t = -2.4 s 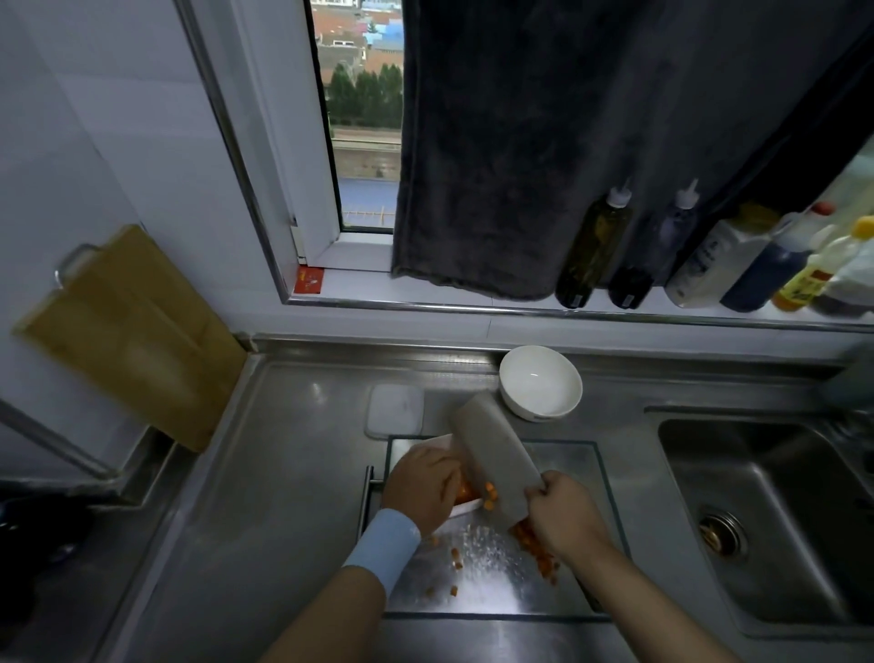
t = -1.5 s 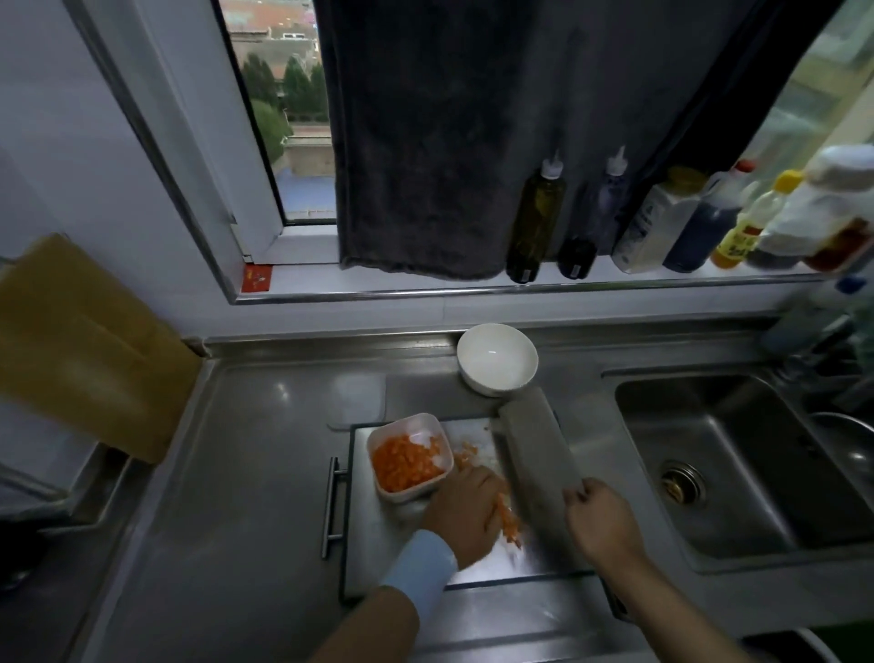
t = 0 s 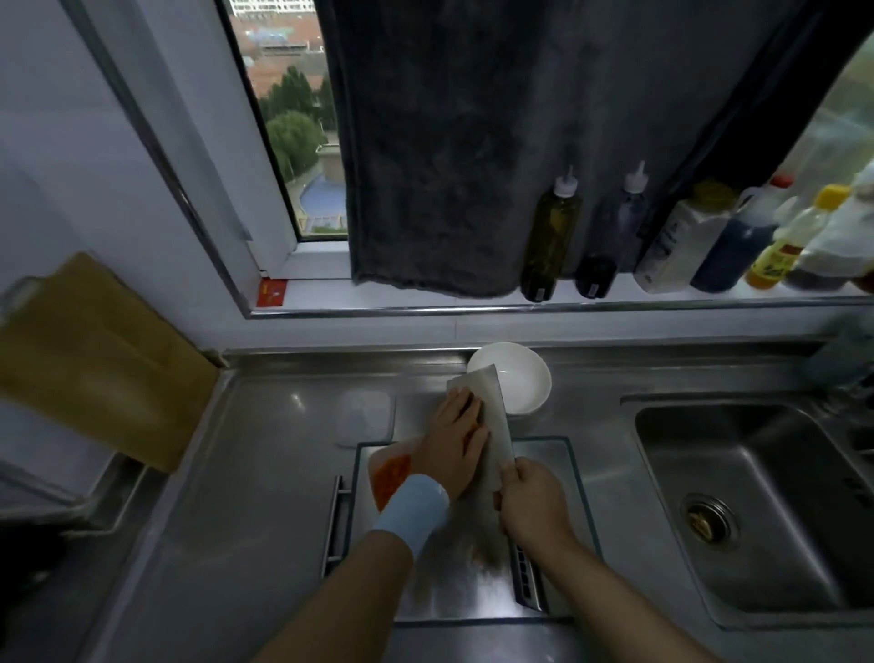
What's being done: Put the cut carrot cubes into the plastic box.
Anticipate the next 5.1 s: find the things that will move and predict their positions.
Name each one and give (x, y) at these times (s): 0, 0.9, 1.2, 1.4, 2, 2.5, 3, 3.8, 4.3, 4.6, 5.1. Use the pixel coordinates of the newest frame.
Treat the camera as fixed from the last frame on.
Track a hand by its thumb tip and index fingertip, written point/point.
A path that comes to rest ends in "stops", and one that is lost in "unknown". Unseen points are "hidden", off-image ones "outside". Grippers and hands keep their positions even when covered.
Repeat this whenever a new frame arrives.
steel cleaver: (494, 444) (466, 440) (461, 446) (487, 449) (548, 513) (557, 518) (536, 521) (525, 540) (454, 455) (455, 450) (467, 439)
left hand: (478, 425)/(473, 392) (418, 454)/(426, 453) (427, 422)/(435, 397) (445, 444)/(456, 422) (448, 493)/(458, 436) (491, 465)/(465, 433) (452, 551)/(424, 516) (518, 513)/(493, 469) (411, 453)/(423, 439) (397, 451)/(403, 424) (410, 441)/(414, 425)
right hand: (507, 462)/(500, 492) (484, 450)/(477, 481) (479, 455)/(476, 487) (506, 461)/(504, 490) (577, 524)/(577, 544) (590, 537)/(586, 557) (557, 544)/(564, 567) (544, 560)/(549, 598) (475, 467)/(469, 497) (476, 462)/(474, 491) (496, 457)/(493, 485)

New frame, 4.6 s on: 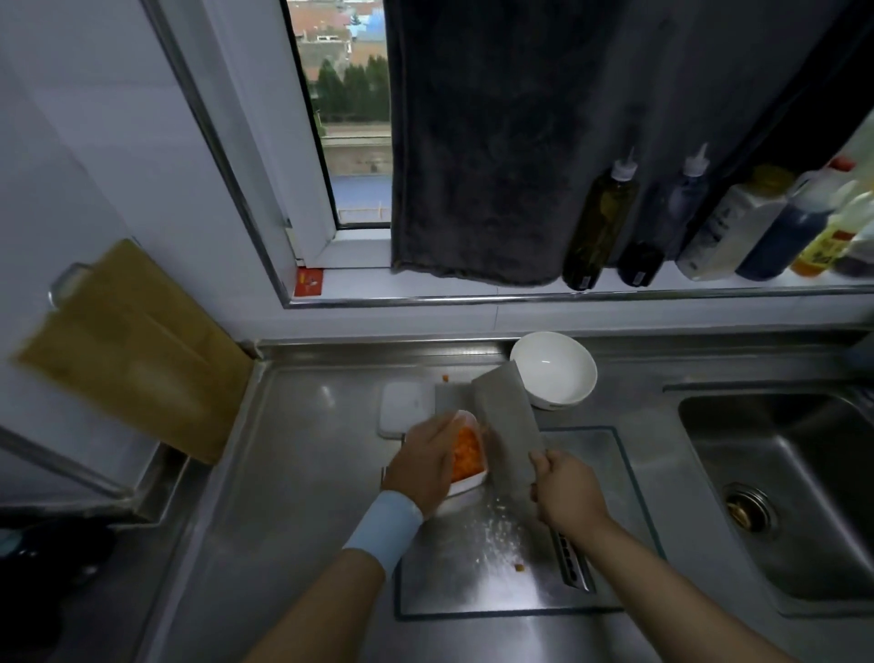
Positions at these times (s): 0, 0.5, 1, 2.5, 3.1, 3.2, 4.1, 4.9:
steel cleaver: (512, 440) (528, 428) (590, 482) hidden hidden hidden hidden hidden
small square plastic box: (457, 458) (457, 458) (457, 458) (457, 458) (457, 458) (457, 458) (418, 416) (396, 397)
translucent plastic lid: (406, 407) (406, 407) (406, 407) (406, 407) (410, 397) (410, 393) (431, 355) (396, 389)
diced carrot cubes: (464, 455) (464, 455) (464, 455) (464, 455) (464, 455) (464, 455) (408, 400) hidden
left hand: (455, 441)/(458, 414) (469, 431)/(470, 415) (569, 481)/(574, 448) (384, 403)/(378, 384) (392, 398)/(387, 404) (387, 396)/(389, 404) (386, 393)/(391, 403) (370, 377)/(373, 367)
right hand: (534, 451)/(535, 480) (560, 446)/(559, 474) (619, 493)/(629, 513) (433, 394)/(435, 389) (420, 399)/(431, 391) (417, 392)/(431, 385) (435, 372)/(423, 345) (405, 414)/(402, 364)

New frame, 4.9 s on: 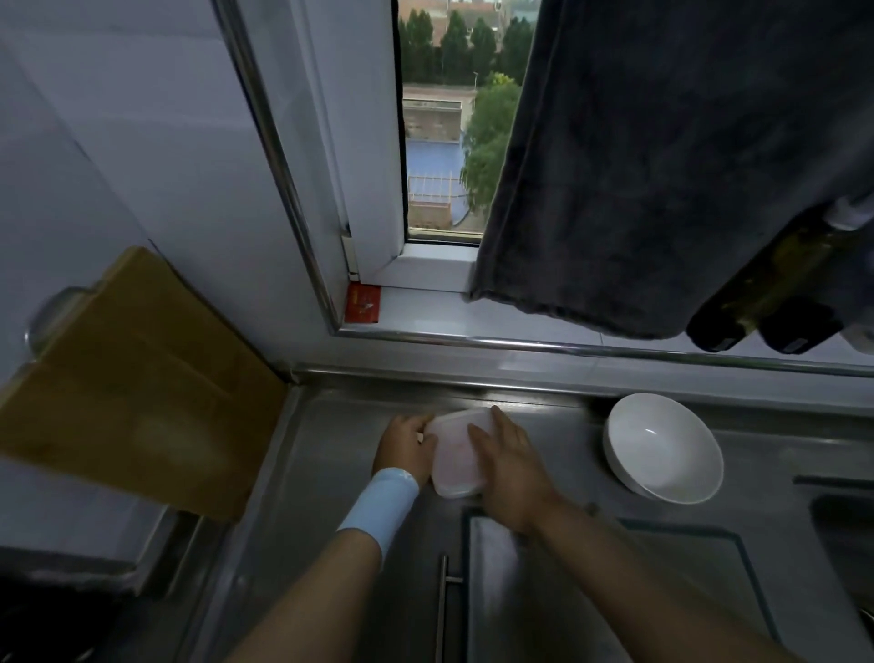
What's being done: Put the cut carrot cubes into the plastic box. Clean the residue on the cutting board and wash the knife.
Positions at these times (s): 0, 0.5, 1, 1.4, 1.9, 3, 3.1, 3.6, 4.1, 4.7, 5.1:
steel cleaver: hidden hidden hidden hidden hidden hidden hidden hidden (639, 609) (667, 614) (710, 656)
small square plastic box: (462, 462) (478, 461) (477, 463) (472, 462) (471, 461) (478, 466) (481, 462) (472, 440) (489, 432) (493, 440) (493, 440)
translucent plastic lid: (462, 450) (479, 450) (477, 452) (472, 451) (471, 450) (479, 455) (482, 453) (473, 433) (491, 421) stops
left hand: (432, 434)/(434, 418) (456, 439)/(457, 400) (468, 438)/(465, 404) (469, 438)/(463, 399) (462, 440)/(464, 405) (475, 465)/(462, 416) (495, 477)/(476, 417) (489, 461)/(474, 405) (532, 457)/(523, 409) outside/(592, 622) outside
right hand: (475, 492)/(473, 421) (504, 450)/(501, 403) (489, 425)/(491, 403) (480, 435)/(484, 405) (476, 444)/(482, 407) (488, 453)/(494, 412) (517, 437)/(518, 411) (518, 436)/(512, 445) (569, 501)/(568, 509) outside/(695, 643) outside

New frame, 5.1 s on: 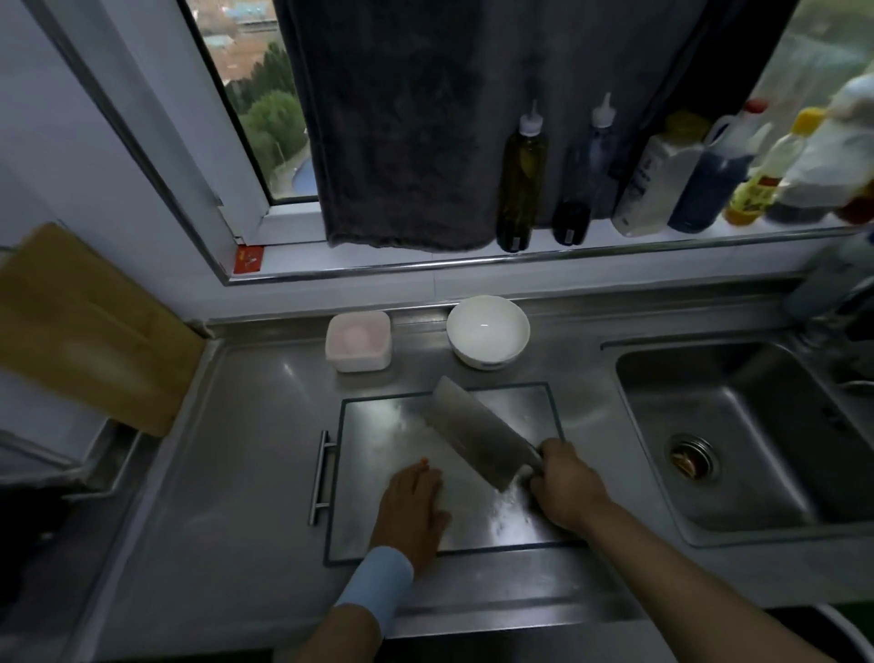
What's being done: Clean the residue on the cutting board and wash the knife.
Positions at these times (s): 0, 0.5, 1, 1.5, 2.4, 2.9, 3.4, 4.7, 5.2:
steel cleaver: (489, 442) (560, 462) (550, 451) (474, 472) (435, 463) (474, 455) (533, 489) outside outside
left hand: (447, 516)/(438, 474) (456, 471)/(417, 426) (441, 446)/(419, 413) (413, 466)/(400, 437) (441, 454)/(414, 419) (360, 433)/(359, 408) (439, 487)/(402, 453) outside outside
right hand: (529, 472)/(539, 462) (578, 507)/(582, 517) (568, 498)/(573, 513) (493, 516)/(496, 523) (443, 519)/(444, 523) (493, 500)/(495, 523) (545, 533)/(543, 549) outside outside

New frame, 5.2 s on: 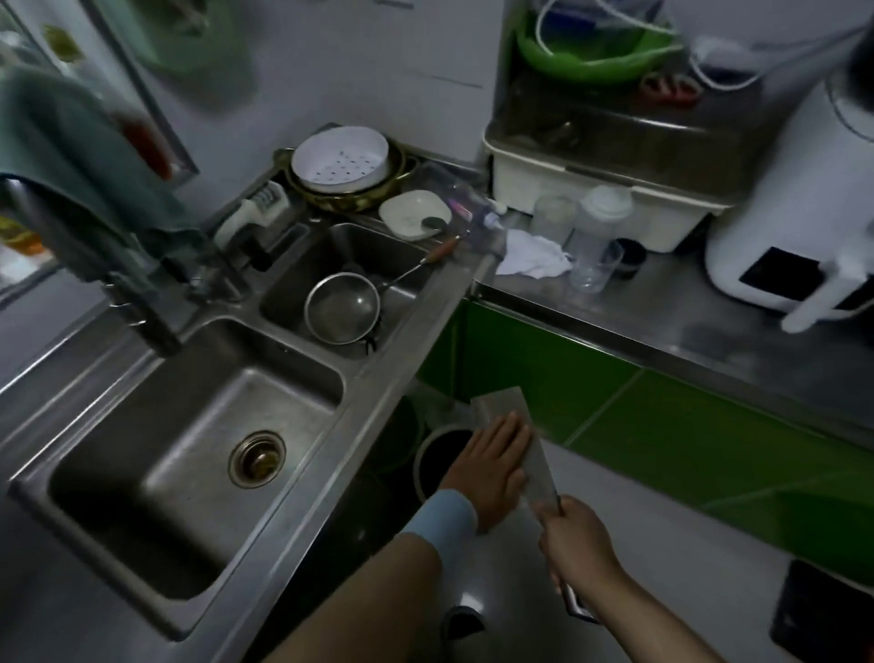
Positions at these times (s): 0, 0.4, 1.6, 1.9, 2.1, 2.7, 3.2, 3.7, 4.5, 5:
steel cleaver: (530, 465) (539, 459) (532, 428) (524, 422) (521, 430) (508, 455) (516, 454) (460, 426) outside outside
left hand: (524, 469)/(524, 423) (525, 439)/(519, 402) (458, 423)/(452, 402) (518, 480)/(529, 431) (452, 470)/(439, 459) (522, 482)/(529, 446) (436, 430)/(434, 435) (376, 371)/(386, 340) outside outside
right hand: (538, 500)/(537, 527) (555, 484)/(556, 501) (560, 455)/(560, 472) (542, 447)/(541, 462) (542, 450)/(545, 467) (570, 500)/(557, 469) (580, 487)/(570, 456) (507, 433)/(538, 437) outside outside

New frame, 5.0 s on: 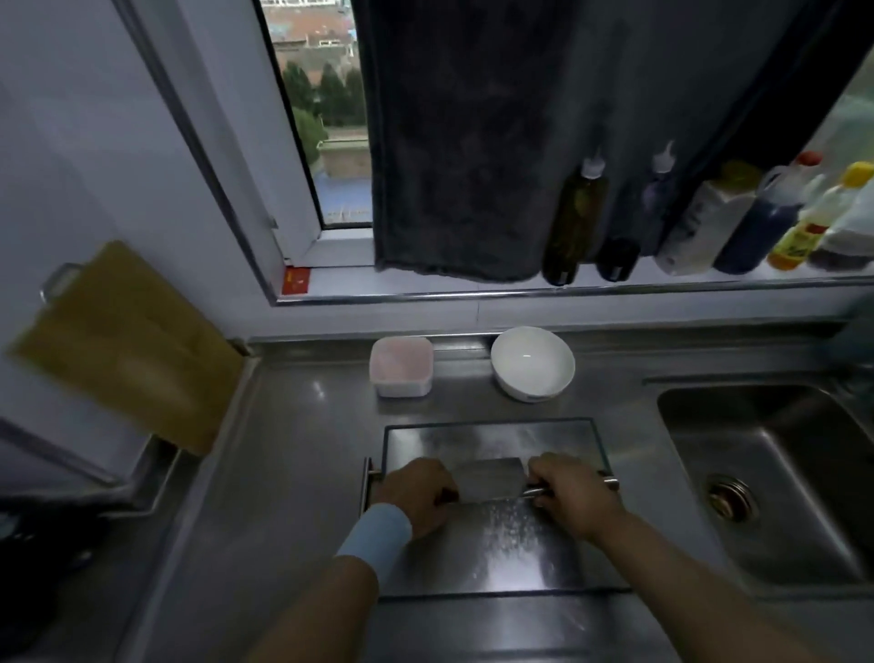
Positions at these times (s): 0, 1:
left hand: (442, 503)/(455, 495) (428, 395)/(424, 364)
right hand: (538, 508)/(536, 491) (533, 405)/(513, 374)

